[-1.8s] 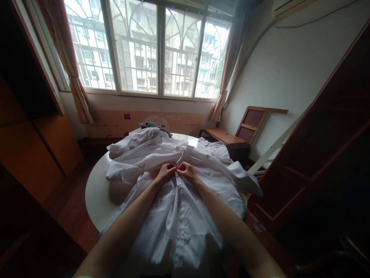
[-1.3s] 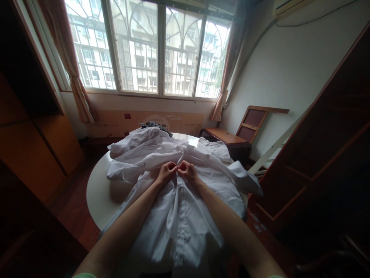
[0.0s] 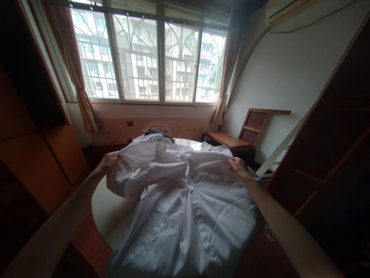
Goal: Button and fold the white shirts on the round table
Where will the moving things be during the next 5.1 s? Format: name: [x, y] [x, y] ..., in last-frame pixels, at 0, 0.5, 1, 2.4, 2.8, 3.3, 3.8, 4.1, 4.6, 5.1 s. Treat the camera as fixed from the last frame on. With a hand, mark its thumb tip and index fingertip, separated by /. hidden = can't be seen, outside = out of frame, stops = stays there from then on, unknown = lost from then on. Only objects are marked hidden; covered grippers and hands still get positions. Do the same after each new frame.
white button-up shirt: [186, 189] [179, 178] [176, 184] stops
right hand: [229, 161]/[228, 164] [218, 140]/[220, 132] [190, 164]/[190, 163] [186, 187]/[188, 189] [174, 177]/[178, 182] [175, 178]/[177, 178] stops

